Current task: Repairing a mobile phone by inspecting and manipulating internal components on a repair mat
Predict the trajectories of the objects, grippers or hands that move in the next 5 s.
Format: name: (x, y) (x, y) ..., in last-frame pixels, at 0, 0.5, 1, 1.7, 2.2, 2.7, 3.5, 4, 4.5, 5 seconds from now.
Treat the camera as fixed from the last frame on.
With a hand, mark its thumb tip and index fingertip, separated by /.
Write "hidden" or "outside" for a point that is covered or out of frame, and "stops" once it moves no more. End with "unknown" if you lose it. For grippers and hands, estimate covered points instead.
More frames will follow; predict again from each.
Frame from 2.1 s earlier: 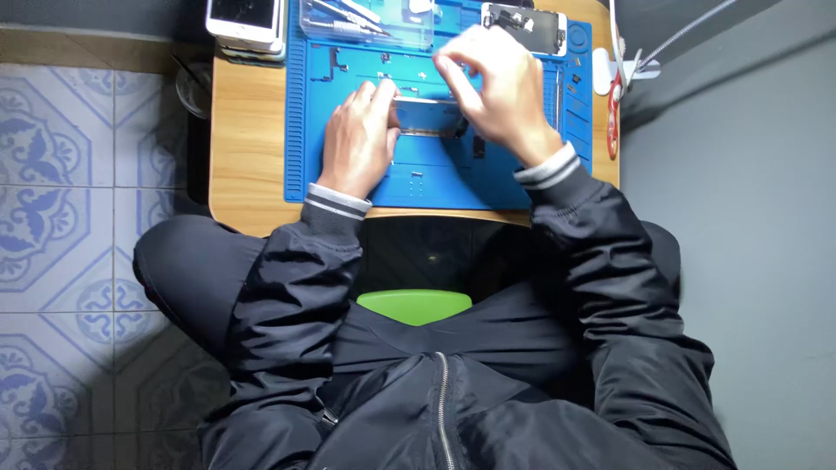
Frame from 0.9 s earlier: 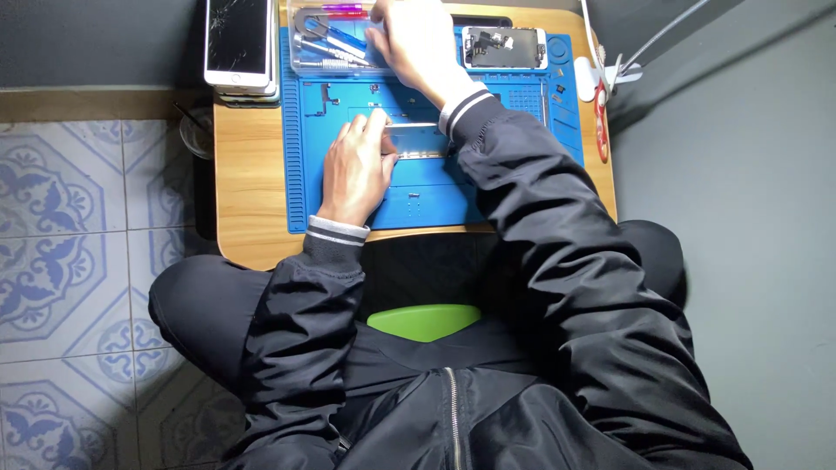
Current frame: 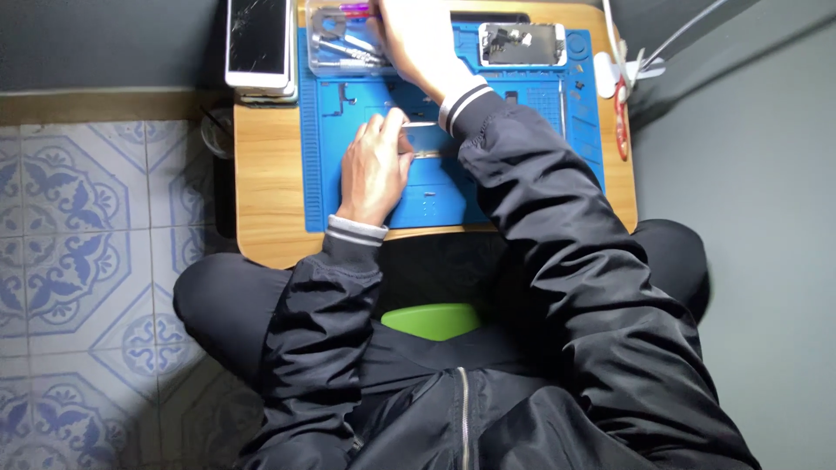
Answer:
blue precision screwdriver: (358, 42) (448, 68) (495, 126) (441, 147) (434, 157) (430, 153) (433, 149) (429, 132) stops
right hand: (374, 17)/(381, 13) (462, 77)/(467, 68) (492, 129)/(520, 94) (435, 151)/(443, 140) (428, 154)/(440, 148) (427, 150)/(433, 136) (429, 150)/(437, 135) (424, 137)/(437, 123) stops

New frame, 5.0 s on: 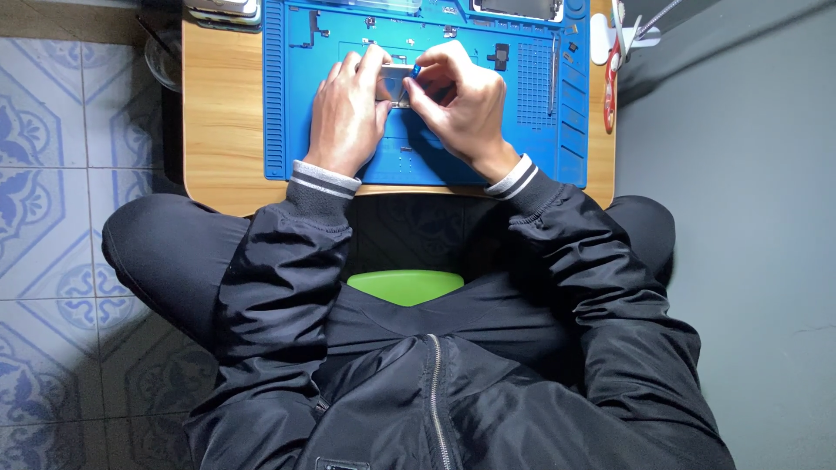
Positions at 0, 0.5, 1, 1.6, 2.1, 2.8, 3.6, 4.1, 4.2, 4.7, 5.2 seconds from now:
right hand: (404, 81)/(420, 66) (402, 58)/(421, 58) (402, 60)/(411, 56) (404, 60)/(412, 56) (404, 62)/(403, 56) (401, 65)/(399, 51) (402, 63)/(404, 55) (398, 69)/(398, 57) (401, 66)/(400, 53) (405, 65)/(397, 48) (398, 70)/(396, 57)

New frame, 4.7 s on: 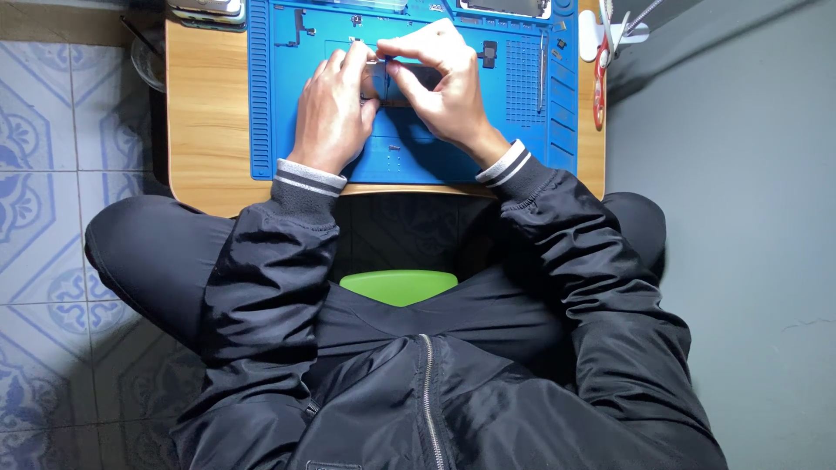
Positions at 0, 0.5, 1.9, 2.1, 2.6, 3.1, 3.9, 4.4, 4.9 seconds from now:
blue precision screwdriver: (389, 76) (386, 77) (387, 75) (388, 76) (397, 67) (466, 57) (525, 67) stops
left hand: (372, 102)/(367, 60) (369, 92)/(366, 65) (369, 100)/(369, 66) (368, 94)/(369, 67) (375, 105)/(369, 70) (370, 64)/(377, 56) (376, 57)/(378, 53) (374, 61)/(369, 63) (380, 65)/(374, 74)
right hand: (389, 63)/(380, 46) (381, 68)/(380, 54) (391, 69)/(379, 51) (385, 70)/(381, 51) (398, 60)/(390, 44) (483, 35)/(481, 15) (543, 52)/(551, 30) (546, 51)/(555, 29) (539, 55)/(550, 35)

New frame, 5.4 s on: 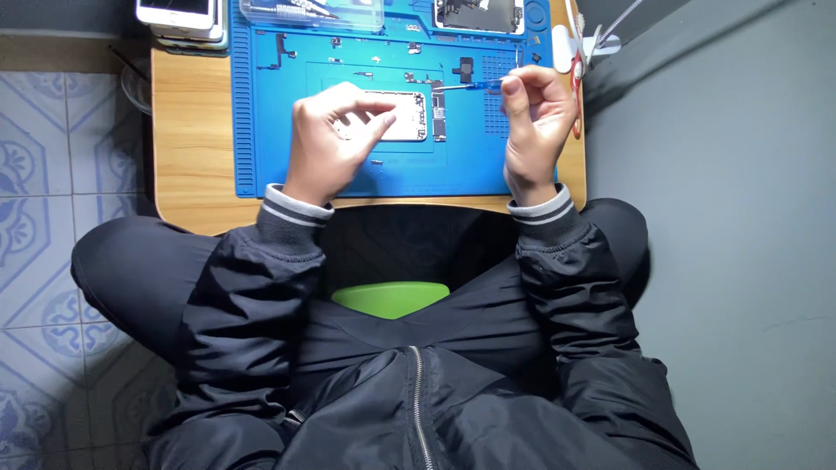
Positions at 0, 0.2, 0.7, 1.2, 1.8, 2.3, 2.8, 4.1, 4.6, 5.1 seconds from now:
blue precision screwdriver: (473, 86) (460, 103) (446, 111) (459, 98) outside outside stops
curved metal tweezers: (510, 78) (510, 78) (510, 78) (510, 78) (510, 78) (510, 78) hidden (514, 32) (551, 33) (534, 60)
left hand: (394, 112)/(393, 109) (402, 117)/(400, 104) (404, 122)/(411, 112) (404, 126)/(411, 119) (409, 135)/(409, 134) (407, 132)/(400, 131) (410, 135)/(409, 129) (414, 126)/(407, 133) stops
right hand: (509, 79)/(511, 81) (489, 95)/(493, 98) (471, 102)/(477, 99) (480, 90)/(483, 91) (373, 4)/(377, 1) outside outside (544, 44)/(539, 22) (558, 38)/(575, 31) (533, 48)/(546, 41)

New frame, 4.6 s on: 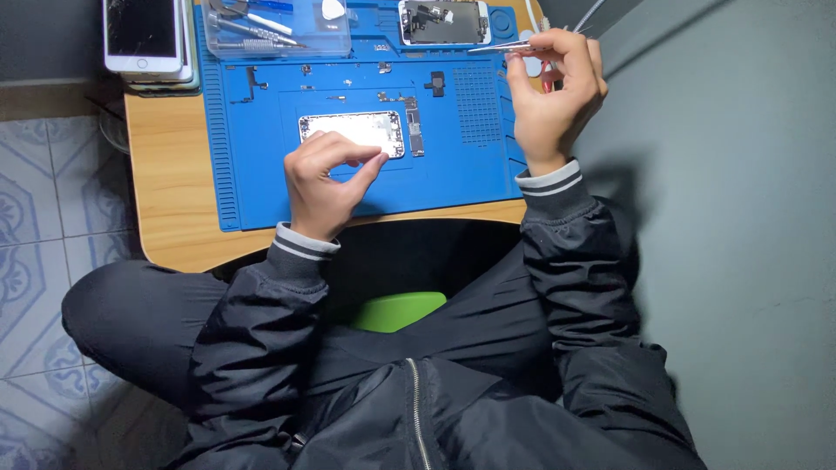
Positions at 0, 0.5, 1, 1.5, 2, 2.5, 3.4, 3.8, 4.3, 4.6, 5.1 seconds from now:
curved metal tweezers: (509, 47) (494, 76) (481, 92) (476, 106) (481, 91) (463, 111) (441, 137) stops
left hand: (385, 151)/(379, 158) (384, 151)/(379, 158) (389, 152)/(382, 157) (392, 153)/(388, 151) (394, 156)/(388, 157) (395, 159)/(389, 160) (398, 165)/(386, 163) (390, 160)/(388, 165) (391, 162)/(390, 167) (387, 158)/(386, 167) (382, 153)/(385, 165)
right hand: (518, 51)/(532, 43) (493, 63)/(505, 56) (457, 86)/(454, 75) (461, 119)/(461, 122) (454, 112)/(461, 97) (439, 125)/(452, 109) (417, 153)/(429, 135) (415, 154)/(423, 138) stops

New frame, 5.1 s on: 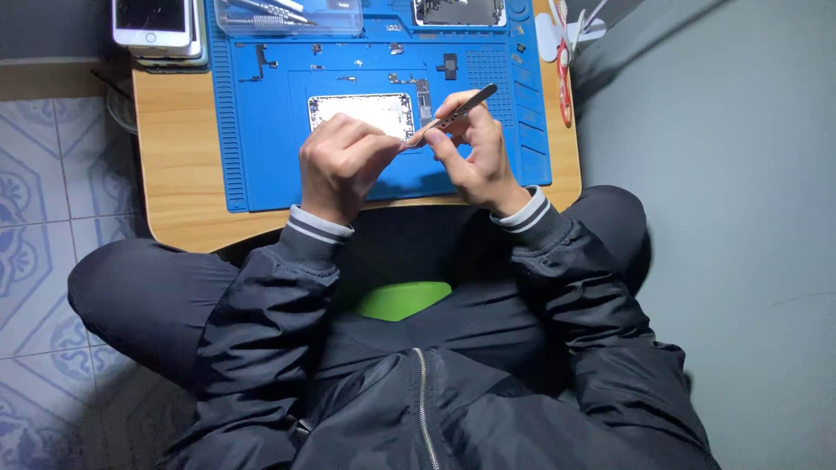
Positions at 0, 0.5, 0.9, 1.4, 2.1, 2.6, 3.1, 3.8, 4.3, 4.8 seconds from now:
opened silver phone housing: (362, 115) (362, 115) (362, 115) (362, 115) (362, 115) (362, 115) (361, 120) (358, 111) (306, 73) (350, 120)
curved metal tweezers: (452, 116) (461, 97) (495, 79) (506, 75) (502, 79) (497, 81) (497, 81) (501, 79) (516, 73) (633, 47)
left hand: (396, 135)/(398, 147) (347, 116)/(340, 110) (315, 110)/(307, 101) (306, 113)/(292, 96) (299, 101)/(296, 101) (307, 107)/(302, 108) (357, 147)/(340, 111) (338, 111)/(340, 102) (281, 74)/(283, 69) (321, 119)/(330, 111)
right hand: (426, 130)/(435, 118) (436, 110)/(446, 96) (472, 86)/(485, 76) (482, 82)/(498, 72) (478, 85)/(492, 74) (474, 87)/(488, 77) (473, 87)/(487, 77) (477, 85)/(490, 77) (495, 78)/(508, 67) (624, 46)/(624, 37)

